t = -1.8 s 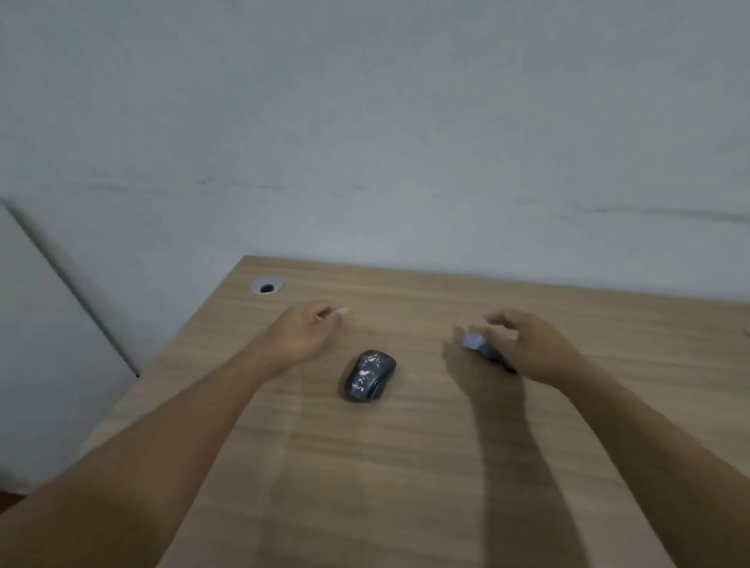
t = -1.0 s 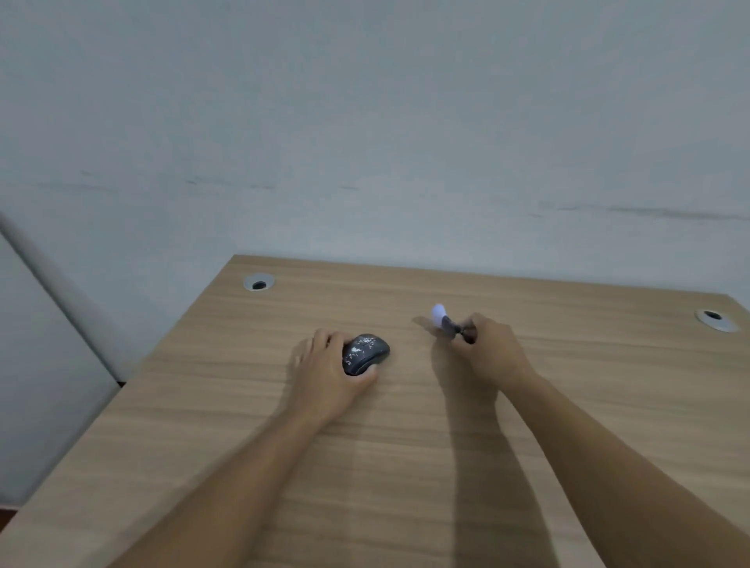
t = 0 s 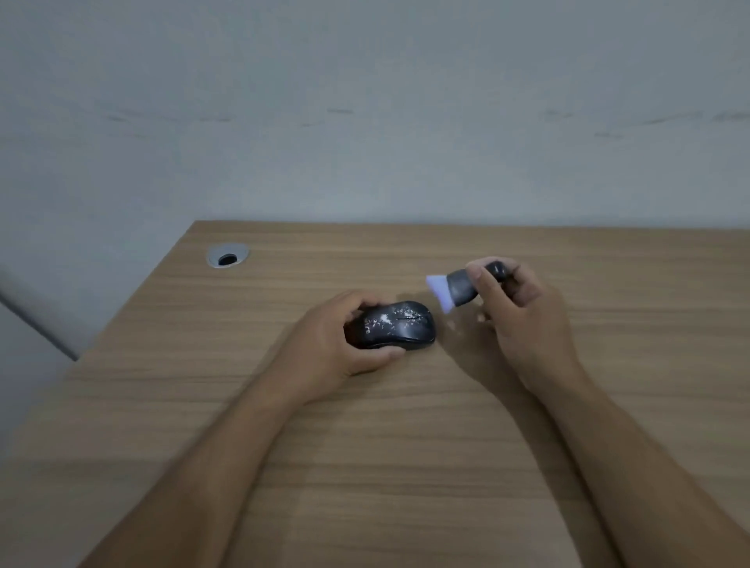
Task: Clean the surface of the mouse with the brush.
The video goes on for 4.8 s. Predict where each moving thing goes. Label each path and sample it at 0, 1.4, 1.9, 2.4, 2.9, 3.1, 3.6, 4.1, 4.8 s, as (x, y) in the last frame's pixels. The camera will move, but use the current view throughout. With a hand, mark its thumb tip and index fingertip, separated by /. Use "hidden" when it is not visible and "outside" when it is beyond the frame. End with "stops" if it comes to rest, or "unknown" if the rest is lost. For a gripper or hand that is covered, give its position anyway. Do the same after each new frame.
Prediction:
dark brush with lavender bristles: (463, 285) (437, 312) (445, 317) (447, 318) (450, 320) (452, 298) (430, 295) (412, 303) (421, 302)
right hand: (478, 271)/(473, 275) (451, 300)/(449, 299) (457, 302)/(456, 306) (457, 303)/(457, 309) (455, 303)/(458, 310) (470, 289)/(466, 291) (448, 290)/(447, 286) (433, 299)/(431, 290) (431, 294)/(430, 290)

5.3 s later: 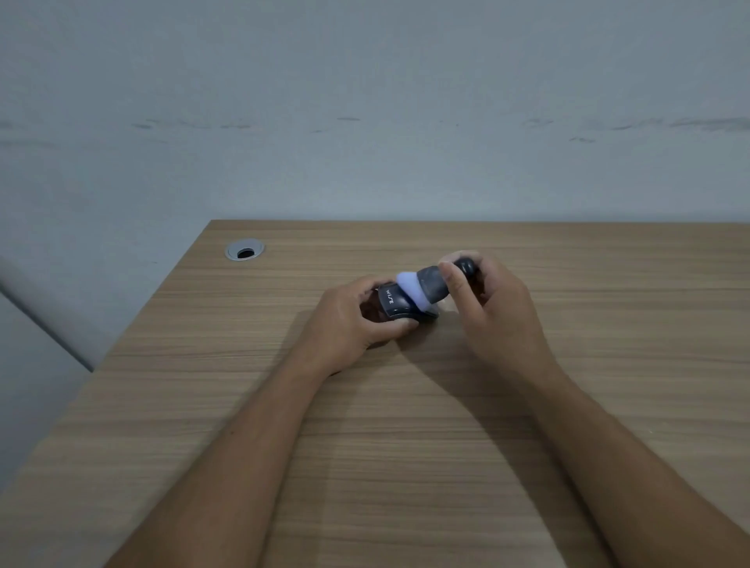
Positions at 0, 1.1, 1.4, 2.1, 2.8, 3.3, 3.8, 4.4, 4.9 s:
black computer mouse: (404, 303) (409, 300) (408, 301) (401, 284) (403, 284) (404, 279) (403, 274) (401, 285) (402, 279)
dark brush with lavender bristles: (435, 282) (455, 297) (454, 297) (451, 275) (447, 277) (465, 293) (475, 268) (451, 281) (461, 270)
left hand: (410, 325)/(400, 289) (418, 327)/(404, 285) (410, 295)/(408, 283) (406, 294)/(392, 273) (413, 295)/(397, 274) (404, 294)/(392, 266) (404, 292)/(383, 256) (403, 306)/(399, 273) (401, 299)/(392, 268)
right hand: (449, 270)/(444, 268) (457, 287)/(466, 290) (459, 288)/(466, 290) (462, 268)/(470, 275) (458, 272)/(467, 278) (464, 282)/(475, 287) (487, 256)/(495, 265) (461, 268)/(459, 269) (482, 255)/(473, 259)

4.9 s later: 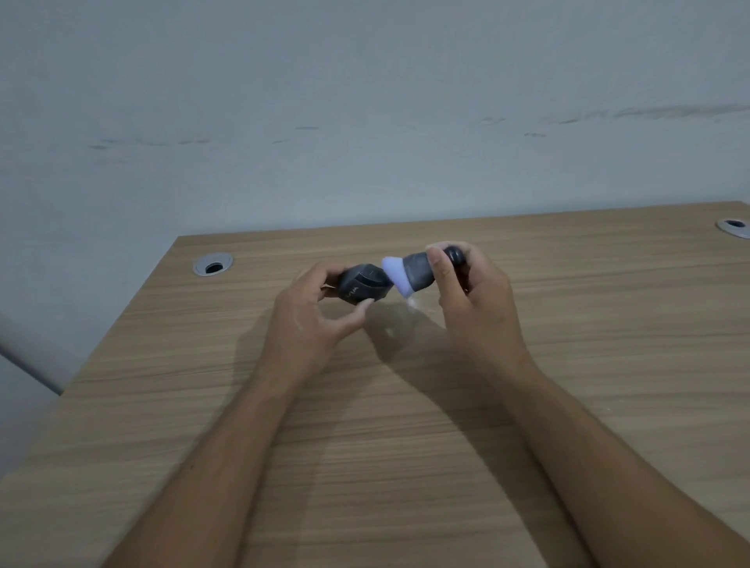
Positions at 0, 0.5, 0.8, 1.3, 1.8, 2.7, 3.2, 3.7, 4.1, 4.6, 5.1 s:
black computer mouse: (364, 282) (369, 287) (363, 282) (365, 286) (367, 292) (372, 291) (364, 281) (363, 272) (364, 276) (351, 271) (348, 274)
dark brush with lavender bristles: (420, 269) (423, 283) (416, 275) (423, 275) (412, 276) (422, 274) (373, 297) (375, 296) (386, 295) (377, 301) (381, 289)
left hand: (366, 303)/(355, 273) (375, 300)/(361, 274) (367, 292)/(353, 269) (367, 289)/(360, 262) (377, 315)/(366, 271) (384, 310)/(372, 276) (318, 260)/(373, 285) (336, 272)/(356, 271) (357, 290)/(372, 287) (351, 280)/(363, 281) (344, 277)/(357, 276)
right hand: (438, 254)/(430, 258) (434, 263)/(428, 270) (432, 261)/(425, 267) (438, 263)/(432, 267) (422, 264)/(420, 264) (432, 261)/(432, 267) (389, 289)/(389, 280) (390, 290)/(390, 281) (399, 283)/(397, 280) (391, 290)/(386, 285) (398, 283)/(398, 275)

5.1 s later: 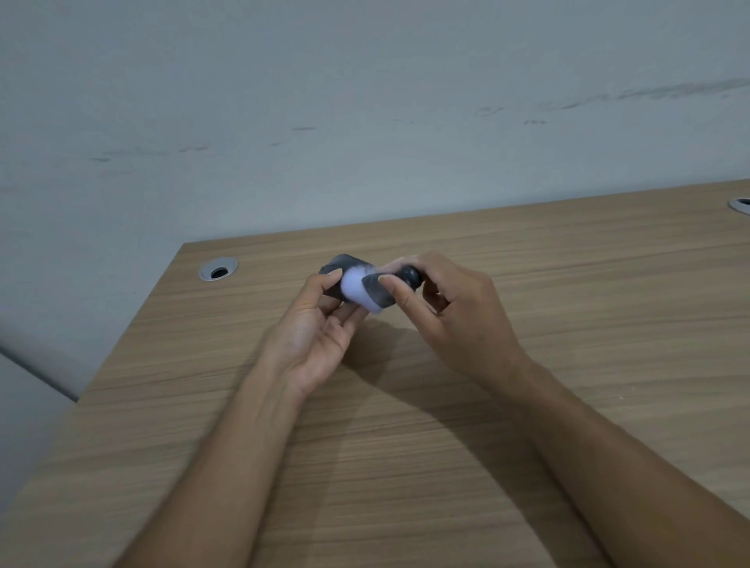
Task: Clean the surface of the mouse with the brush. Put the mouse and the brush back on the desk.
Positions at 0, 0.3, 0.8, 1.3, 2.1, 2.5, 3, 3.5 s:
black computer mouse: (347, 273) (345, 273) (364, 276) (350, 270) (377, 295) (368, 297) (359, 314) (342, 310)
dark brush with lavender bristles: (380, 286) (392, 273) (407, 265) (388, 273) (401, 257) (400, 258) (385, 286) (402, 284)
left hand: (343, 276)/(357, 274) (342, 273)/(357, 269) (369, 286)/(353, 283) (337, 265)/(351, 266) (364, 282)/(365, 290) (357, 275)/(360, 280) (352, 284)/(374, 294) (338, 259)/(354, 304)
right hand: (396, 280)/(395, 271) (409, 271)/(406, 261) (423, 257)/(420, 255) (406, 266)/(403, 261) (417, 251)/(414, 245) (418, 251)/(413, 248) (400, 273)/(398, 271) (416, 275)/(412, 277)

